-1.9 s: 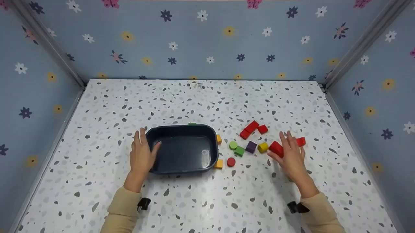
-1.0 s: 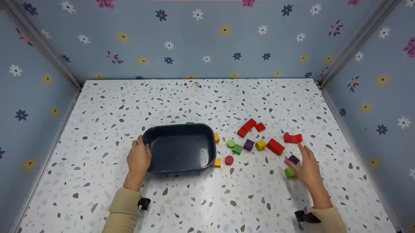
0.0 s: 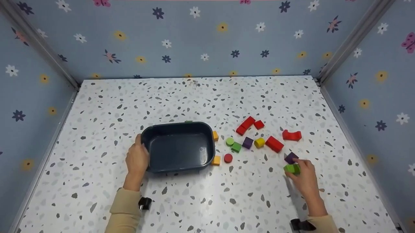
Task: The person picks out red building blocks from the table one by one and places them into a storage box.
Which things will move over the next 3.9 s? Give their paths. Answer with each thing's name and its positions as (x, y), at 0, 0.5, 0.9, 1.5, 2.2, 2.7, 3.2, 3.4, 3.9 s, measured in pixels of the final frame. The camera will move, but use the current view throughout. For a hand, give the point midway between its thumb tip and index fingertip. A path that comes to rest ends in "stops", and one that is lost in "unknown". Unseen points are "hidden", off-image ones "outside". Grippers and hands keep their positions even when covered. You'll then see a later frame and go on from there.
red rectangular block: (274, 144) (274, 144) (274, 144) (274, 144) (274, 143) (273, 142) (273, 137) (268, 132) (251, 125)
right hand: (285, 162) (285, 164) (284, 162) (277, 148) (269, 140) (267, 139) (266, 134) (263, 129) (246, 123)

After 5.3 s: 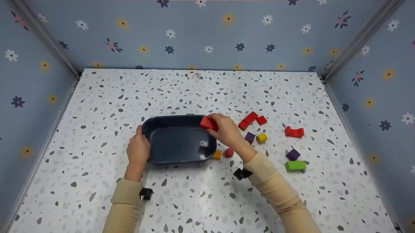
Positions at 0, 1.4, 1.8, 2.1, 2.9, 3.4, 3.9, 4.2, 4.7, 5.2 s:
red rectangular block: (209, 124) (193, 147) (193, 151) stops
right hand: (203, 121) (190, 144) (191, 146) (190, 146) (190, 144) (197, 137) (215, 134) (223, 137) (223, 146) (221, 149)

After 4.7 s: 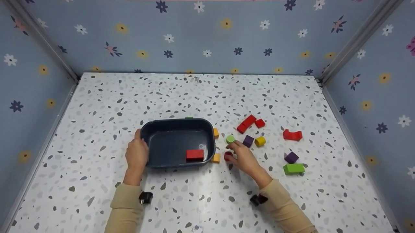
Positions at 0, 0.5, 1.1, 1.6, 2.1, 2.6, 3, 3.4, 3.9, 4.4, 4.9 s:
red cylinder block: (228, 156) (228, 156) (227, 154) (226, 152) (221, 148) (211, 146) (203, 143) (199, 141) (196, 141) (196, 144) (196, 145)
right hand: (221, 149) (220, 152) (220, 152) (218, 150) (214, 147) (204, 144) (196, 141) stops

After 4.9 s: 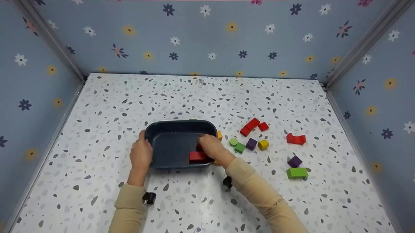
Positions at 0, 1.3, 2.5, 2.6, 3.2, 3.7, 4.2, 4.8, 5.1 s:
right hand: (197, 141) (197, 140) (233, 134) (237, 134) (260, 134) (278, 134) (287, 133) stops

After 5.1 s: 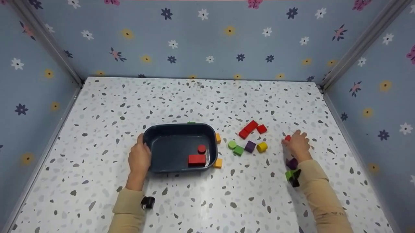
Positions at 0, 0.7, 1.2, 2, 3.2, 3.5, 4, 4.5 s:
red arch block: (289, 138) (287, 139) (283, 137) (262, 134) (219, 134) (209, 133) (200, 134) (194, 137)
right hand: (286, 134) (286, 136) (280, 133) (257, 129) (212, 129) (204, 128) (194, 129) (188, 132)

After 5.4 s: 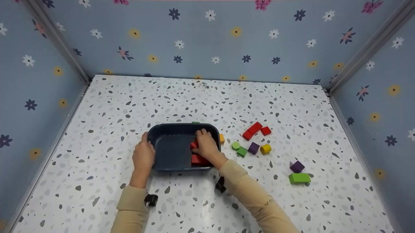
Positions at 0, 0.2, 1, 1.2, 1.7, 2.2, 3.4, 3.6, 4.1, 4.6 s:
right hand: (190, 140) (190, 141) (189, 142) (190, 140) (195, 133) (208, 128) (251, 120) (256, 121) (261, 125) (261, 128)

